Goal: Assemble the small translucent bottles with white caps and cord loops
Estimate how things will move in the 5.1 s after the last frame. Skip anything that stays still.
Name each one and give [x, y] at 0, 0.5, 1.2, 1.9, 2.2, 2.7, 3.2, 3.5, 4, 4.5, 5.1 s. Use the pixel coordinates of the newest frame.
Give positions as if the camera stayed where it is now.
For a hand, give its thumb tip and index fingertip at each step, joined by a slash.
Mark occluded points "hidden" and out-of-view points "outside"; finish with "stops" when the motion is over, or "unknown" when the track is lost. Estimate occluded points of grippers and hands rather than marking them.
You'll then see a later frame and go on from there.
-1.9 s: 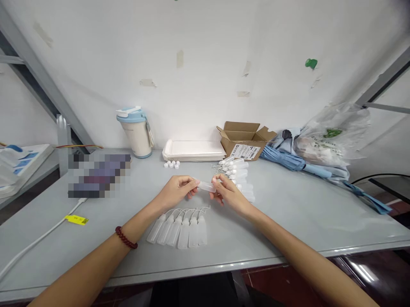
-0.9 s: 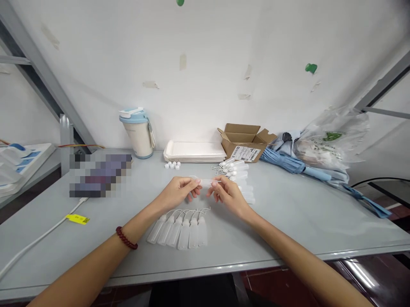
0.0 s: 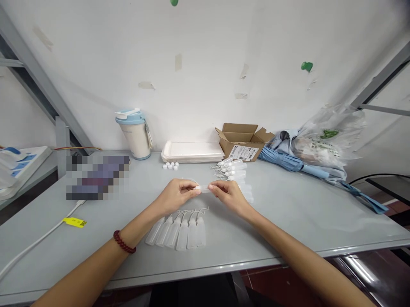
small translucent bottle with white cap and cord loop: [204, 188] [204, 188] [206, 187] [207, 191] [208, 188] [233, 169] [240, 176] [241, 181] [241, 176] hidden hidden
small translucent bottle with cord loop: [201, 233] [201, 233] [201, 233] [201, 233] [201, 233] [201, 233] [201, 233] [201, 233] [201, 233] [202, 235] [210, 195]
small white cap: hidden hidden hidden hidden hidden hidden hidden [170, 170] [174, 176] [188, 184] [196, 187]
left hand: [202, 191]/[202, 195] [201, 185]/[198, 199] [202, 185]/[200, 197] [205, 192]/[201, 201] [202, 188]/[200, 197] [166, 169]/[169, 168] [165, 172]/[170, 169] [167, 174]/[173, 172] [174, 177]/[179, 175] [192, 185]/[190, 184] [198, 187]/[197, 185]
right hand: [209, 185]/[213, 196] [210, 185]/[209, 193] [211, 181]/[216, 194] [211, 181]/[222, 195] [213, 178]/[223, 191] [234, 162]/[236, 171] [243, 174]/[244, 175] [246, 184]/[249, 180] [243, 166]/[253, 171] [209, 237]/[200, 237] [210, 201]/[205, 200]

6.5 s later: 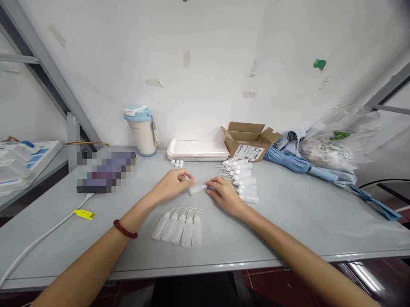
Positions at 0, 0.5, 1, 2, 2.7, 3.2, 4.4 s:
small translucent bottle with cord loop: [198, 188] [201, 189] [209, 188] [208, 191] [208, 191] [210, 189] [212, 187]
small white cap: [188, 177] hidden hidden [205, 184] hidden hidden [208, 185]
left hand: [195, 181]/[192, 181] [202, 192]/[197, 193] [210, 195]/[209, 195] [209, 187]/[207, 182] [206, 186]/[213, 186] [204, 185]/[211, 188] [210, 189]/[209, 187]
right hand: [208, 190]/[203, 186] [209, 188]/[203, 186] [211, 187]/[211, 184] [200, 197]/[203, 195] [202, 199]/[203, 198] [207, 192]/[203, 192] [211, 185]/[210, 187]

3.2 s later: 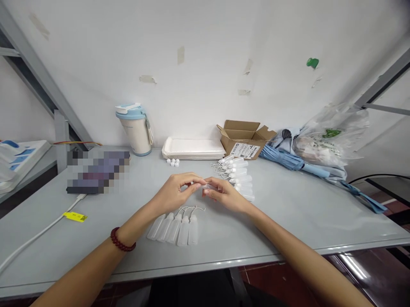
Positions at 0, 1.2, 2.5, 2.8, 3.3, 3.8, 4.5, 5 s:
left hand: [200, 184]/[208, 186] [206, 187]/[206, 185] [206, 185]/[204, 186] [207, 188]/[203, 181] [207, 186]/[205, 196] [208, 187]/[205, 195] [205, 181]/[202, 189] [204, 186]/[200, 192]
right hand: [203, 191]/[200, 191] [207, 183]/[207, 185] [205, 188]/[207, 185] [206, 185]/[208, 185] [208, 183]/[211, 186] [209, 182]/[209, 186] [214, 178]/[212, 187] [215, 177]/[221, 192]

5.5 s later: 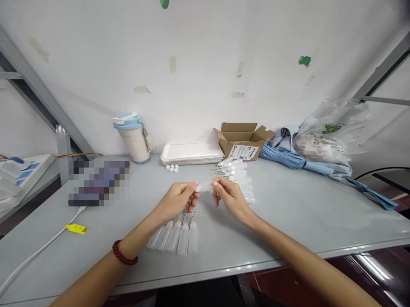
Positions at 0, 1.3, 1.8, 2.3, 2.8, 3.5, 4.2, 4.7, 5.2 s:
small translucent bottle with cord loop: [205, 187] [229, 173] [241, 178] [244, 188] [241, 185] [240, 181] hidden hidden hidden
small translucent bottle with cord loop: [193, 237] [193, 237] [193, 237] [193, 237] [193, 237] [193, 237] [200, 239] [204, 197] [201, 193]
small white cap: [197, 188] [222, 173] [232, 178] [236, 187] [234, 183] hidden hidden hidden hidden
small white cap: hidden hidden hidden hidden hidden [180, 178] [184, 181] [194, 189] [195, 189]
left hand: [200, 181]/[197, 199] [183, 177]/[183, 177] [176, 176]/[180, 168] [179, 178]/[184, 175] [179, 180]/[183, 179] [178, 180]/[185, 177] [181, 182]/[188, 182] [195, 189]/[197, 187] [199, 192]/[201, 186]
right hand: [212, 182]/[211, 192] [231, 171]/[237, 175] [245, 183]/[253, 178] [251, 194]/[256, 186] [246, 187]/[253, 184] [248, 158]/[251, 165] [196, 246]/[194, 246] [206, 204]/[200, 203] [204, 205]/[199, 207]

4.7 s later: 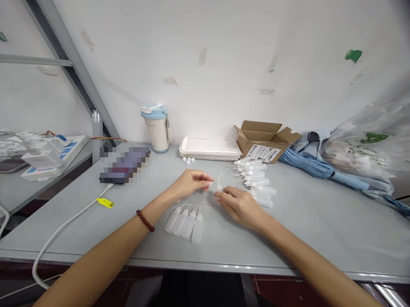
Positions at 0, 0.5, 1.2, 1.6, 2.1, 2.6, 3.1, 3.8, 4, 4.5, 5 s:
small translucent bottle with cord loop: [220, 194] [216, 189] [217, 191] [215, 188] [217, 185] [219, 184] stops
left hand: [212, 184]/[213, 182] [217, 187]/[218, 182] [215, 185]/[213, 185] [213, 184]/[212, 185] [213, 182]/[211, 182] [214, 178]/[212, 188] [216, 179]/[212, 191] [218, 180]/[213, 193] [220, 183]/[215, 192] [219, 181]/[216, 192] [220, 182]/[214, 196]
right hand: [221, 200]/[215, 198] [219, 201]/[214, 202] [221, 200]/[214, 203] [221, 198]/[215, 199] [224, 188]/[221, 184] [225, 184]/[222, 183] [228, 181]/[223, 183] [225, 188]/[220, 182] [226, 187]/[222, 187] [227, 184]/[225, 190] [226, 183]/[224, 192]

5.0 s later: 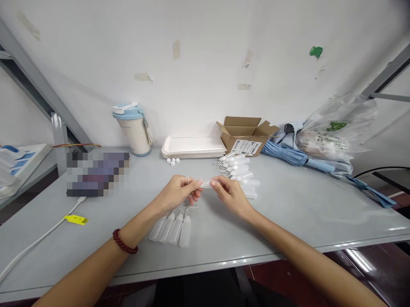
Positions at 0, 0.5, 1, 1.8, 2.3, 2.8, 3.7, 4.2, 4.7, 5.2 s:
small translucent bottle with cord loop: [207, 184] [218, 174] [247, 169] hidden hidden hidden hidden hidden hidden hidden
small translucent bottle with cord loop: [186, 232] [186, 232] [186, 232] [186, 232] [186, 232] [184, 230] [199, 188] [197, 190] [200, 184] [203, 184]
small white cap: [201, 184] [213, 174] [238, 168] hidden hidden hidden hidden hidden hidden hidden
small white cap: hidden hidden hidden hidden hidden [175, 166] [192, 177] [194, 183] [195, 179] [196, 179]
left hand: [205, 181]/[200, 195] [200, 175]/[195, 185] [189, 172]/[188, 177] [183, 171]/[184, 174] [167, 161]/[169, 162] [173, 169]/[181, 166] [193, 176]/[195, 172] [197, 183]/[196, 179] [196, 180]/[193, 178] [197, 174]/[196, 179]
right hand: [211, 181]/[211, 190] [225, 171]/[224, 177] [244, 166]/[243, 162] outside/[180, 275] [200, 269]/[184, 268] [190, 239]/[184, 233] [203, 200]/[196, 199] [205, 202]/[199, 207] [207, 189]/[207, 191] [210, 184]/[211, 185]

